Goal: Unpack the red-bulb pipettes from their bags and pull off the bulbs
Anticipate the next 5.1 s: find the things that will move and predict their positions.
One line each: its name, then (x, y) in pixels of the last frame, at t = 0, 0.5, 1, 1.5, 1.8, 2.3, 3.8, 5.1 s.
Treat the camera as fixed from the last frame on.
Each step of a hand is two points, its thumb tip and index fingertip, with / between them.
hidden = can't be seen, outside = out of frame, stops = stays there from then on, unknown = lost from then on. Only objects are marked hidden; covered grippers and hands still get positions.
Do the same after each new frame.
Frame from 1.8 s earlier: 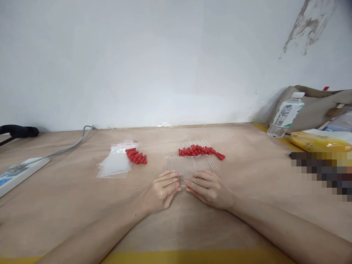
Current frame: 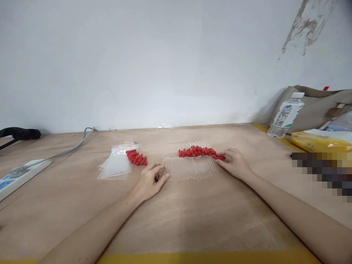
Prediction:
red rubber pipette bulb: hidden hidden hidden (202, 148) (201, 145) (198, 171) (228, 149) (221, 154)
clear glass pipette tube: hidden hidden hidden hidden (194, 142) (182, 170) (158, 161) (162, 168)
left hand: (167, 175)/(167, 168) (168, 180)/(166, 167) (163, 171)/(163, 164) (164, 170)/(163, 162) (164, 168)/(164, 161) (170, 176)/(176, 166) (153, 168)/(159, 161) (166, 181)/(162, 165)
right hand: (218, 159)/(218, 155) (219, 160)/(222, 150) (218, 159)/(222, 149) (201, 149)/(202, 146) (201, 144)/(200, 145) (203, 174)/(198, 170) (223, 152)/(221, 148) (209, 152)/(208, 151)

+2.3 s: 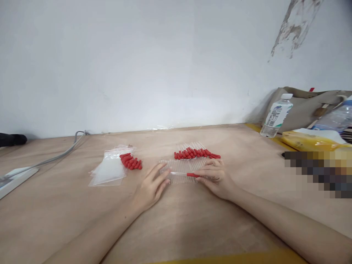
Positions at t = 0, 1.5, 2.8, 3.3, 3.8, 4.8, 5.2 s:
red rubber pipette bulb: (193, 175) (222, 152) (216, 157) stops
clear glass pipette tube: (178, 174) (153, 165) (158, 172) (158, 172) hidden hidden hidden
red rubber pipette bulb: hidden hidden hidden (200, 149) (192, 179) (186, 191) (195, 184)
clear glass pipette tube: hidden hidden hidden (193, 146) (178, 175) (178, 190) (171, 185)
left hand: (166, 180)/(171, 169) (148, 172)/(154, 165) (162, 185)/(158, 168) (158, 177)/(157, 166) (166, 182)/(173, 172) (173, 193)/(179, 191) (163, 188)/(169, 185)
right hand: (199, 177)/(194, 173) (218, 153)/(216, 150) (205, 153)/(203, 152) (200, 147)/(200, 150) (199, 184)/(195, 182) (188, 190)/(184, 189) (198, 183)/(193, 181)

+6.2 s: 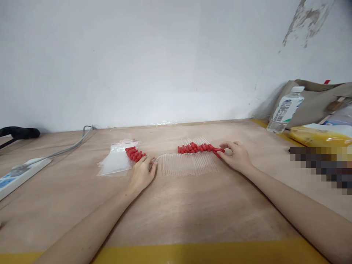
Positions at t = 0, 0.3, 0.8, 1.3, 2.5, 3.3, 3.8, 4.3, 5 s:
red rubber pipette bulb: hidden hidden hidden (198, 145) (191, 174) (190, 185) (190, 186) (224, 140) (222, 147)
clear glass pipette tube: hidden hidden hidden (192, 141) (181, 176) (184, 183) (181, 185) (156, 156) (157, 161)
left hand: (156, 162)/(156, 159) (158, 161)/(158, 161) (159, 163)/(158, 160) (162, 177)/(158, 160) (180, 177)/(182, 174) (180, 185)/(184, 186) (177, 188)/(182, 187) (151, 163)/(156, 156) (158, 163)/(157, 158)
right hand: (220, 151)/(220, 147) (219, 150)/(220, 148) (209, 149)/(207, 149) (197, 145)/(195, 146) (198, 181)/(189, 171) (191, 186)/(187, 182) (195, 186)/(189, 184) (224, 144)/(220, 139) (222, 146)/(220, 146)

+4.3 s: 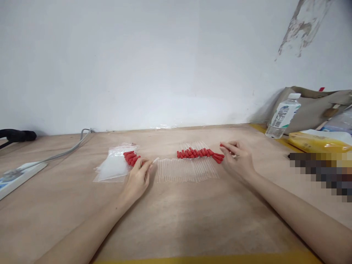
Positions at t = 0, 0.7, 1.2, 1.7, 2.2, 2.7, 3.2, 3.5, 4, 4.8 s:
red rubber pipette bulb: (224, 146) (221, 152) (220, 153) (219, 152) hidden hidden hidden hidden hidden hidden
clear glass pipette tube: (155, 161) (156, 166) (156, 167) (157, 170) hidden hidden hidden hidden hidden hidden
red rubber pipette bulb: hidden hidden hidden hidden (194, 149) (195, 147) (188, 181) (185, 187) (188, 192) (231, 143)
clear glass pipette tube: hidden hidden hidden hidden (188, 145) (188, 140) (178, 182) (180, 186) (181, 190) (152, 161)
left hand: (150, 168)/(155, 161) (157, 169)/(156, 163) (156, 168)/(155, 162) (156, 167)/(155, 162) (156, 168)/(156, 163) (158, 170)/(159, 161) (176, 185)/(180, 181) (180, 189)/(183, 186) (176, 192)/(182, 192) (146, 171)/(153, 158)
right hand: (224, 150)/(220, 145) (221, 151)/(219, 152) (223, 148)/(220, 152) (225, 144)/(223, 149) (191, 147)/(194, 153) (198, 146)/(198, 152) (193, 183)/(193, 181) (186, 187)/(184, 185) (190, 193)/(185, 188) (230, 145)/(230, 143)

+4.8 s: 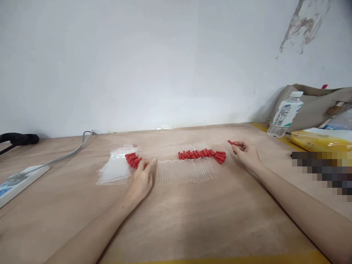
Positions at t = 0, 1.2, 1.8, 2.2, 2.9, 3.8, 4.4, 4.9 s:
red rubber pipette bulb: (232, 143) (223, 153) hidden hidden hidden hidden hidden hidden
clear glass pipette tube: (153, 162) (157, 170) (158, 170) hidden hidden hidden hidden hidden
red rubber pipette bulb: hidden hidden (206, 151) (207, 146) (192, 184) (192, 196) (232, 147) (224, 152)
clear glass pipette tube: hidden hidden (200, 146) (196, 141) (182, 185) (182, 195) (152, 163) (155, 168)
left hand: (148, 172)/(155, 160) (158, 170)/(158, 163) (159, 171)/(158, 164) (158, 171)/(159, 162) (181, 188)/(184, 183) (175, 194)/(178, 193) (146, 171)/(152, 160) (155, 170)/(156, 164)
right hand: (231, 145)/(231, 142) (223, 147)/(223, 148) (205, 151)/(204, 152) (211, 149)/(208, 147) (194, 193)/(188, 182) (197, 191)/(193, 189) (230, 148)/(230, 146) (224, 150)/(224, 147)

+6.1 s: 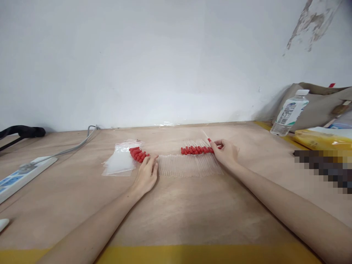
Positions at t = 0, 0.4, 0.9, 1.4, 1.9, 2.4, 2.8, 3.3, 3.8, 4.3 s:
red rubber pipette bulb: (211, 142) (197, 172) (192, 176) (192, 183) (195, 183) (239, 140) (233, 144) (231, 143) (219, 143) (221, 144)
clear glass pipette tube: (205, 135) (182, 171) (183, 177) (187, 181) (186, 183) (153, 156) (155, 159) (157, 162) stops
left hand: (156, 163)/(159, 156) (171, 173)/(177, 163) (182, 180)/(184, 175) (185, 184)/(189, 181) (181, 185)/(188, 183) (150, 160)/(154, 155) (152, 164)/(157, 157) (157, 162)/(156, 157) stops
right hand: (212, 143)/(213, 146) (204, 174)/(202, 173) (198, 177)/(198, 176) (193, 182)/(191, 179) (195, 183)/(192, 180) (232, 140)/(234, 138) (231, 143)/(231, 143) (229, 143)/(228, 143) (220, 137)/(219, 139) (220, 145)/(221, 145)

